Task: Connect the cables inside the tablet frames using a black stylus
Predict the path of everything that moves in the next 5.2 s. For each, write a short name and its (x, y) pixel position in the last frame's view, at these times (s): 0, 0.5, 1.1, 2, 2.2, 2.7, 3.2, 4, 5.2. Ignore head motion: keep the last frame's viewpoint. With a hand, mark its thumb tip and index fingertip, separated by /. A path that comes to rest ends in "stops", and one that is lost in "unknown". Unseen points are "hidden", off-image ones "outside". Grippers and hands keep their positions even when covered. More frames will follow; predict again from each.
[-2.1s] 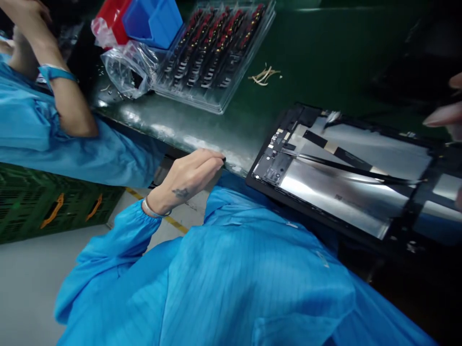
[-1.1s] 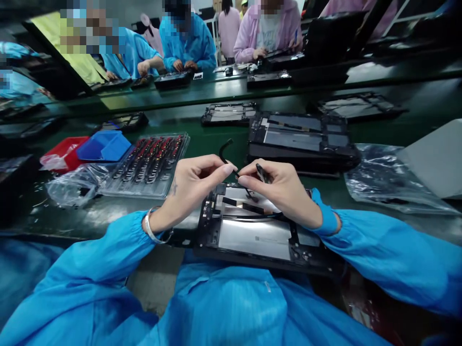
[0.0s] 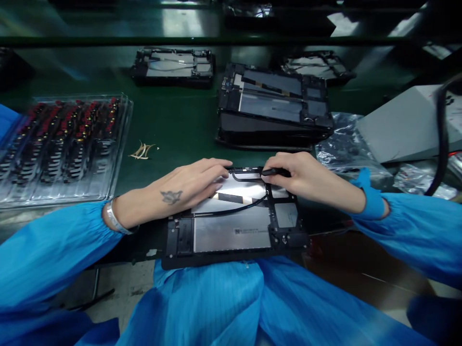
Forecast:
black stylus tweezers: (276, 172) (276, 172) (275, 171) (273, 172) (273, 172) (277, 164) (259, 285) outside hidden
thin black flex cable: (244, 176) (246, 176) (246, 175) (248, 175) (249, 175) (251, 173) (258, 176) hidden hidden
left hand: (218, 186)/(227, 181) (220, 186)/(226, 183) (219, 186)/(225, 184) (217, 186)/(233, 179) (218, 185)/(235, 178) (233, 182)/(252, 176) (251, 162)/(239, 170) unknown
right hand: (264, 176)/(263, 181) (264, 176)/(266, 181) (262, 175)/(265, 180) (263, 175)/(270, 180) (264, 175)/(269, 179) (269, 166)/(269, 167) (261, 314)/(213, 253) (397, 201)/(451, 174) unknown

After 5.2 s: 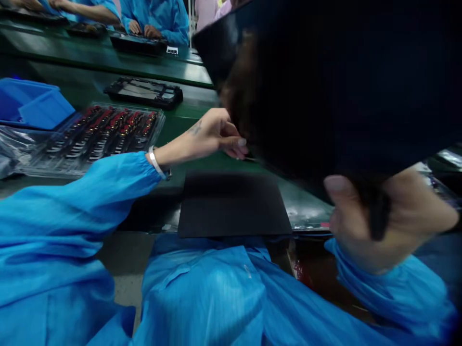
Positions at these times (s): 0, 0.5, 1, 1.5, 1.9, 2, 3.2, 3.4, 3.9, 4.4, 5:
open tablet frame with glossy black screen: (339, 91) (241, 185) (344, 92) (276, 162) (272, 164) (273, 164) (270, 165) (270, 173) (266, 190) (269, 184) (277, 178)
black stylus tweezers: (378, 211) (316, 208) (380, 188) (337, 175) (331, 174) (331, 174) (327, 179) (323, 192) (311, 204) (310, 204) (321, 204)
left hand: (249, 145)/(243, 139) (224, 160)/(238, 148) (252, 137)/(235, 144) (236, 132)/(226, 153) (235, 134)/(225, 153) (235, 134)/(225, 153) (240, 144)/(231, 156) (241, 156)/(229, 168) (235, 162)/(225, 179) (234, 163)/(225, 179) (235, 160)/(228, 174)
right hand: (312, 181)/(336, 142) (277, 215)/(280, 196) (345, 165)/(347, 151) (309, 160)/(312, 140) (303, 159)/(303, 141) (304, 158)/(305, 140) (297, 165)/(295, 148) (296, 177)/(297, 159) (286, 189)/(287, 173) (287, 187)/(289, 172) (298, 183)/(298, 167)

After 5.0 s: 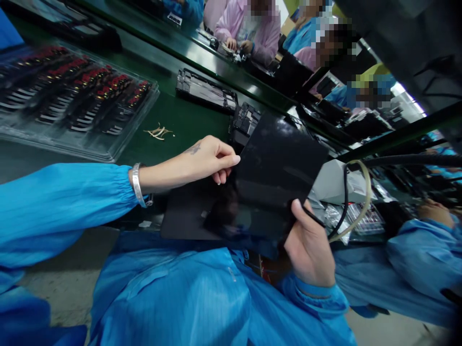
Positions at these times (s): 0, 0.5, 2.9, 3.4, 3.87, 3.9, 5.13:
open tablet frame with glossy black screen: (271, 185) (232, 200) (295, 94) stops
black stylus tweezers: (315, 217) (275, 219) (332, 206) (362, 224) outside outside (334, 222)
left hand: (239, 159)/(229, 172) (209, 151)/(214, 147) unknown
right hand: (298, 194)/(297, 178) (253, 232)/(241, 216) (325, 200)/(320, 199) (350, 215)/(345, 211) outside outside/(460, 343) (318, 213)/(317, 208)

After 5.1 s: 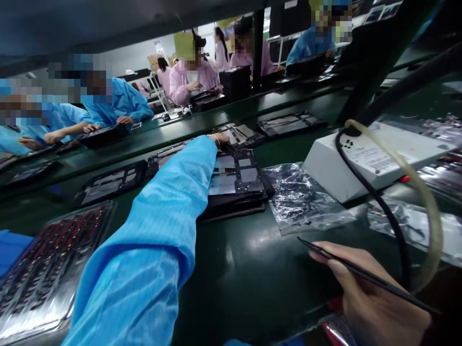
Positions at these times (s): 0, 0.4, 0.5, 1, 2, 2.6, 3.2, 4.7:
open tablet frame with glossy black screen: hidden (220, 121) (217, 133) (166, 321) outside stops
black stylus tweezers: (365, 274) (360, 270) (363, 272) (281, 312) (178, 243) (178, 243) (191, 232) (139, 260)
black foam pad: hidden (223, 137) (220, 154) outside outside stops
right hand: (328, 260)/(320, 251) (324, 255)/(324, 248) (325, 255)/(328, 252) (263, 298)/(257, 272) (167, 254)/(172, 252) (167, 255)/(172, 253) (174, 240)/(182, 230) (110, 286)/(128, 277)

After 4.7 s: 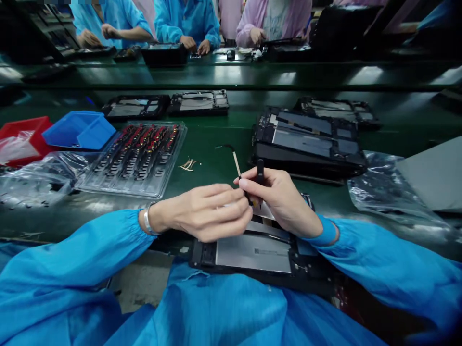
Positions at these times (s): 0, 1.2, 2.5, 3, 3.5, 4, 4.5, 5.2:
black stylus tweezers: (260, 173) (260, 172) (283, 171) (278, 179) (273, 189) (279, 185) (292, 196) (297, 200)
thin black flex cable: (238, 169) (239, 175) (256, 182) (243, 200) (231, 217) (243, 187) (248, 192) (265, 198)
left hand: (242, 215)/(244, 211) (208, 164)/(215, 157) (258, 169)/(253, 170) (158, 253)/(164, 249) (185, 252)/(184, 240) (240, 187)/(231, 194) (227, 196)/(228, 194) (241, 206)/(248, 201)
right hand: (236, 182)/(238, 184) (236, 181)/(238, 184) (253, 175)/(253, 184) unknown

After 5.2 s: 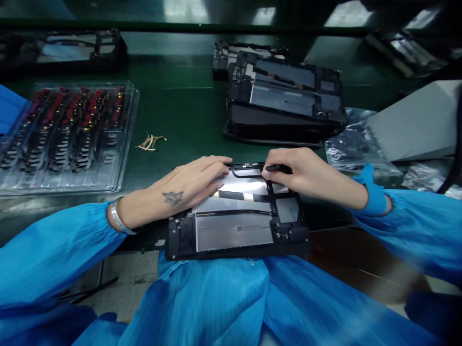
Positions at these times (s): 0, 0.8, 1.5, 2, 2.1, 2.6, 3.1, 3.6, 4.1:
open tablet frame with glossy black screen: (237, 210) (237, 210) (237, 210) (237, 210) (237, 210) (237, 210) (233, 203) (277, 208) (357, 117)
black stylus tweezers: (279, 169) (277, 167) (277, 165) (273, 167) (272, 167) (358, 236) (268, 264) hidden (456, 203)
thin black flex cable: (245, 172) (247, 172) (249, 170) (247, 171) (247, 170) (263, 170) (256, 163) hidden hidden
left hand: (219, 185)/(227, 178) (216, 184)/(222, 182) (219, 180)/(236, 173) (218, 183)/(235, 174) (218, 183)/(235, 174) (239, 175)/(258, 168) (250, 159)/(250, 158) (250, 134)/(249, 123) unknown
right hand: (263, 173)/(267, 179) (262, 171)/(266, 176) (262, 169)/(270, 175) (263, 170)/(267, 174) (262, 171)/(267, 175) (309, 214)/(261, 209) (252, 274)/(234, 230) (332, 220)/(333, 212) (386, 162)/(388, 126)

